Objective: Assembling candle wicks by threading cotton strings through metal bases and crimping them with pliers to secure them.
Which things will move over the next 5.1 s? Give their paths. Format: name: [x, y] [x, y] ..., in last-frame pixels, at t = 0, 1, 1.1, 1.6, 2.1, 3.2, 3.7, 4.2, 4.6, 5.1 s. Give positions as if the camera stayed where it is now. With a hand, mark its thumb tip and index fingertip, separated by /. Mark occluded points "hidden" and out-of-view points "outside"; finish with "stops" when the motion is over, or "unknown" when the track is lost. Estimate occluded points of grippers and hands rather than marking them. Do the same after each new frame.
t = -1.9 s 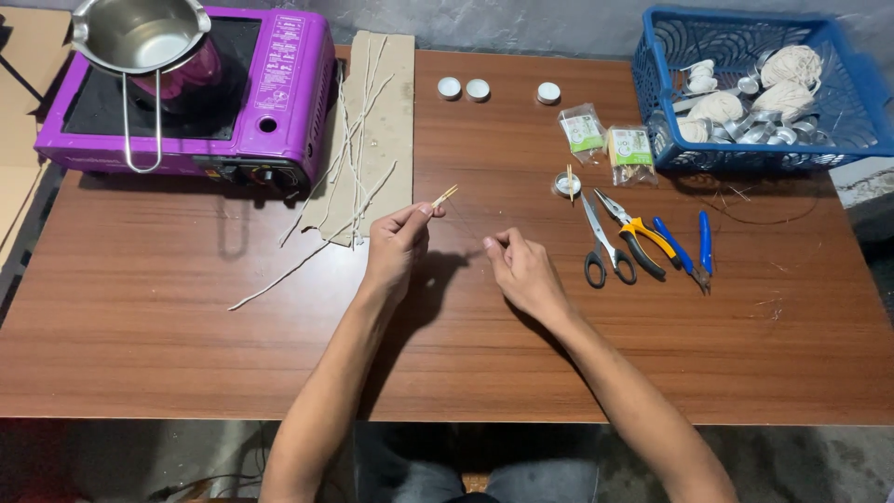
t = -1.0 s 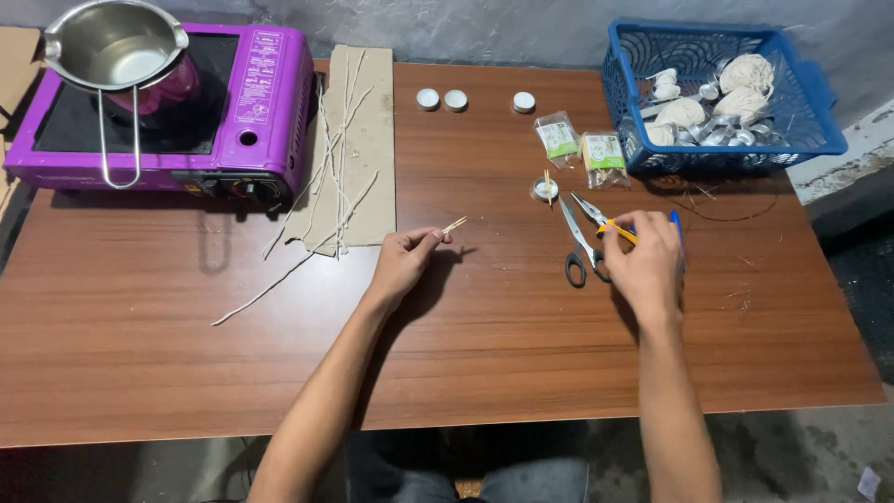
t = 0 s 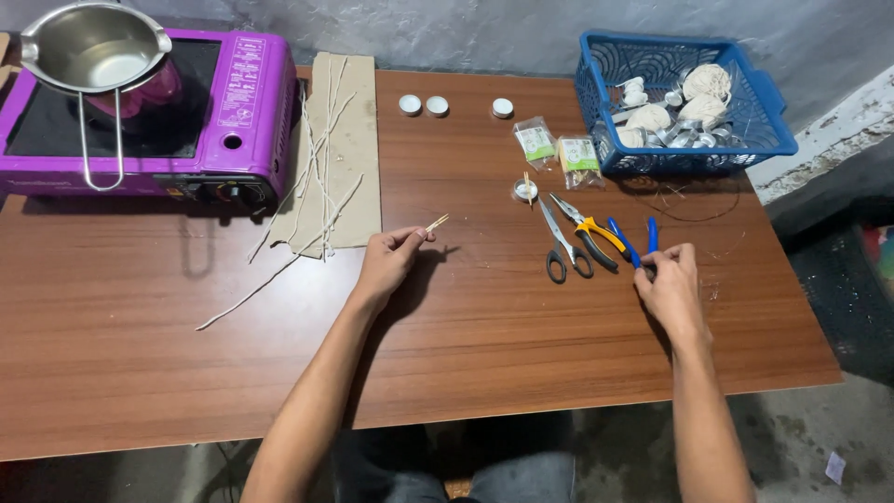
toothpick pair with wick: [430, 229] [434, 232] [435, 232] [439, 236] [439, 236] [450, 248] stops
blue-handled wire cutters: [641, 251] [635, 287] [612, 293] [569, 281] [536, 275] [488, 261] stops
left hand: [422, 232]/[434, 234] [427, 233]/[439, 237] [427, 233]/[439, 238] [432, 236]/[443, 242] [433, 237]/[444, 243] [444, 251]/[452, 246] [443, 251]/[451, 245] [447, 253]/[455, 249] stops
right hand: [641, 274]/[644, 266] [655, 248]/[649, 251] [624, 258]/[616, 254] [601, 254]/[590, 243] [549, 261]/[546, 222] [492, 262]/[493, 245] [487, 262]/[494, 255] stops

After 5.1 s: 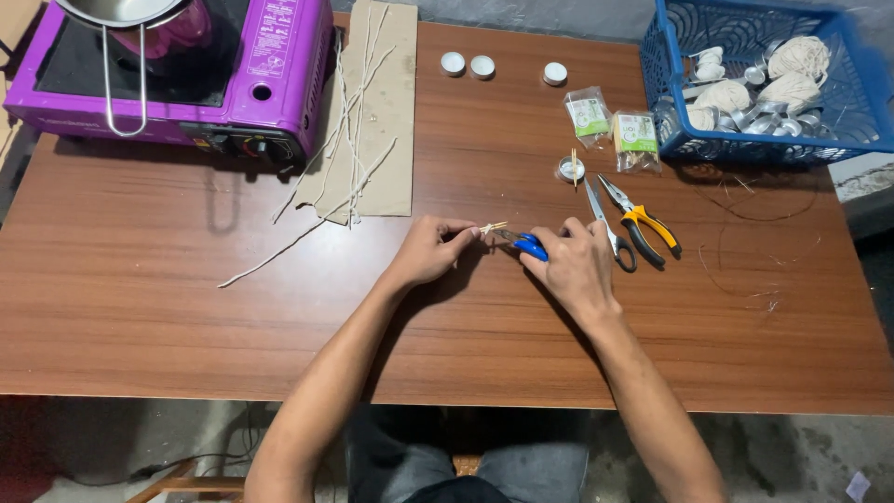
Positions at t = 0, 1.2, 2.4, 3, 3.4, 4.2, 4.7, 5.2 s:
toothpick pair with wick: [487, 229] [489, 232] [473, 209] [470, 203] [463, 199] [465, 198] [466, 199] [457, 192]
blue-handled wire cutters: [532, 246] [532, 244] [550, 225] [612, 223] [597, 247] [574, 231] [584, 224] [662, 262]
left hand: [481, 234]/[492, 229] [481, 233]/[492, 227] [467, 213]/[476, 211] [460, 208]/[470, 207] [454, 204]/[468, 205] [456, 204]/[467, 204] [456, 204]/[467, 203] [449, 200]/[459, 203]
right hand: [522, 247]/[536, 238] [528, 244]/[538, 242] [543, 229]/[554, 209] [601, 233]/[615, 210] [595, 264]/[607, 230] [589, 238]/[594, 234] [583, 228]/[596, 227] [684, 246]/[682, 266]

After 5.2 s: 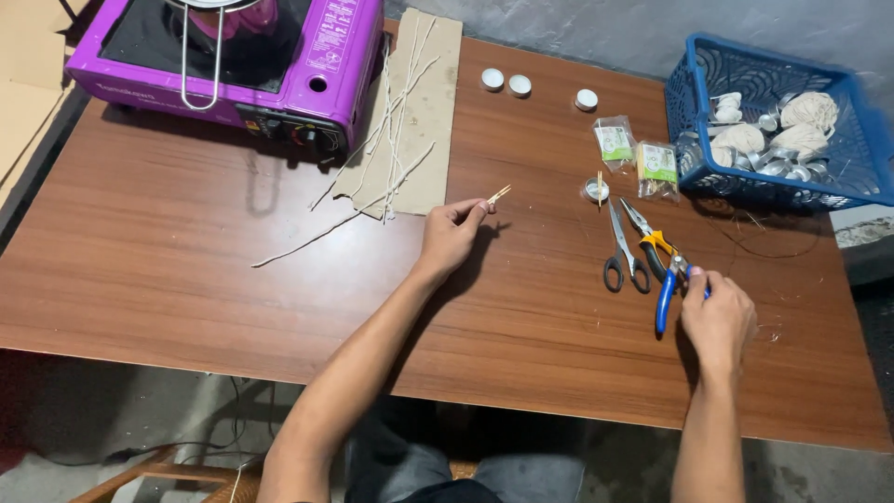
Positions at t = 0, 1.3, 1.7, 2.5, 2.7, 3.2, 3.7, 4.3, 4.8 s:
toothpick pair with wick: [493, 198] [490, 196] [486, 194] [449, 166] [430, 163] [427, 161] [428, 158] [501, 213] [524, 247]
blue-handled wire cutters: [679, 285] [694, 301] [722, 307] stops
left hand: [484, 205]/[494, 210] [482, 203]/[491, 206] [477, 201]/[487, 197] [441, 176]/[451, 172] [429, 171]/[440, 167] [423, 170]/[431, 166] [422, 169]/[430, 165] [493, 217]/[499, 216] [515, 246]/[518, 253]
right hand: [701, 271]/[696, 291] [714, 296]/[718, 301] [602, 303]/[630, 289] [565, 289]/[580, 278] [558, 281]/[574, 269] [527, 241]/[546, 225] [476, 196]/[499, 188] [557, 220]/[560, 221] [535, 256]/[534, 242]

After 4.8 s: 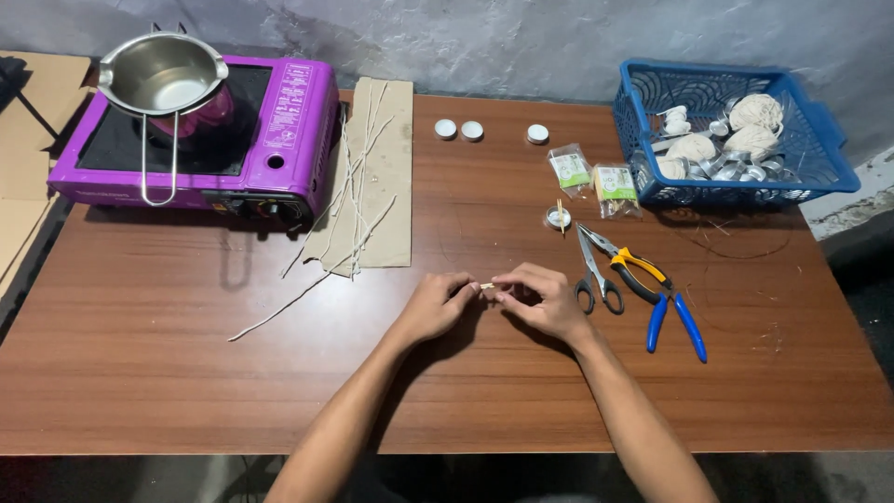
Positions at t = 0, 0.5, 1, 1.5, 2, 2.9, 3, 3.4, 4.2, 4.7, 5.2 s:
yellow and black needle-nose pliers: [622, 260] [622, 260] [622, 260] [622, 260] [622, 260] [622, 260] [627, 259] [623, 261] [559, 289] stops
right hand: [496, 294]/[492, 280] [493, 293]/[489, 285] [490, 295]/[494, 291] [502, 293]/[503, 289] [499, 296]/[498, 290] [620, 277]/[631, 270] [627, 273]/[637, 269] [628, 272]/[626, 284] [557, 304]/[573, 305] stops

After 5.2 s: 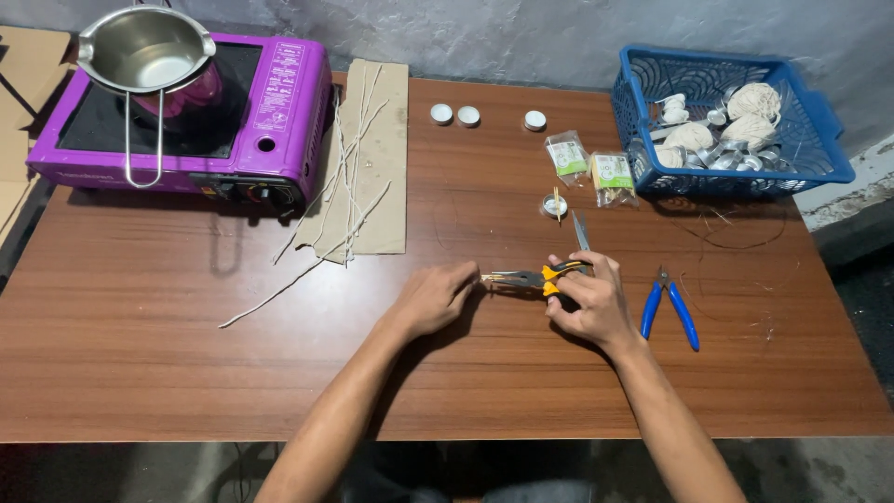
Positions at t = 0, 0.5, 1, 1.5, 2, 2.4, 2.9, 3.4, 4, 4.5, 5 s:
right hand: [549, 296]/[561, 295] [548, 296]/[561, 296] [549, 297]/[561, 297] [549, 300]/[563, 293] [548, 301]/[560, 294] [530, 303]/[551, 264] [533, 297]/[555, 275] [534, 296]/[557, 274] [537, 294]/[557, 273] [543, 290]/[557, 267] [540, 288]/[571, 294]

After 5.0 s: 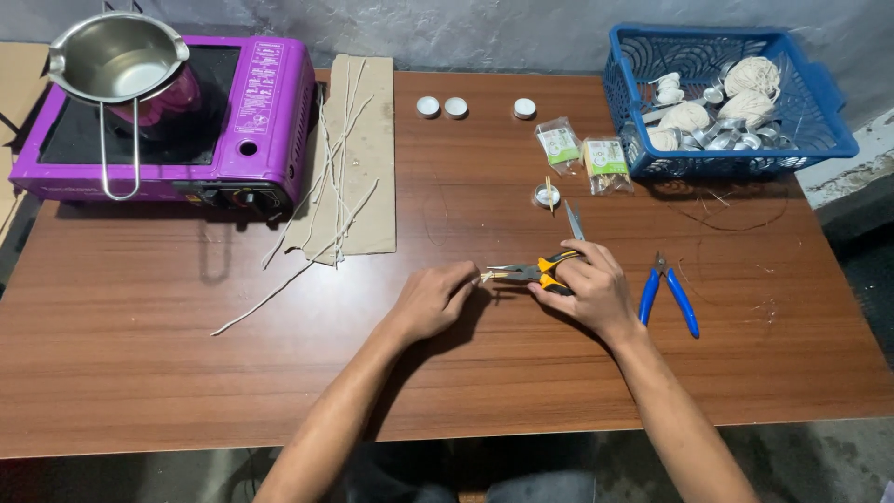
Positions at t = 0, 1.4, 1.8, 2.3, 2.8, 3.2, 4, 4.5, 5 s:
toothpick pair with wick: [486, 275] [468, 244] [473, 248] [474, 249] [479, 256] stops
yellow and black needle-nose pliers: [546, 272] [522, 273] [520, 275] [523, 278] [523, 292] [525, 299] stops
left hand: [471, 283]/[468, 286] [459, 258]/[467, 265] [465, 261]/[471, 265] [464, 260]/[471, 267] [470, 265]/[474, 275] [472, 266]/[471, 281] [473, 264]/[469, 287] stops
right hand: [534, 281]/[565, 286] [518, 280]/[525, 303] [514, 283]/[518, 306] [519, 290]/[530, 282] [530, 321]/[517, 308] [533, 318]/[509, 313] [529, 325]/[501, 315] [537, 332]/[497, 315] [533, 325]/[504, 308]

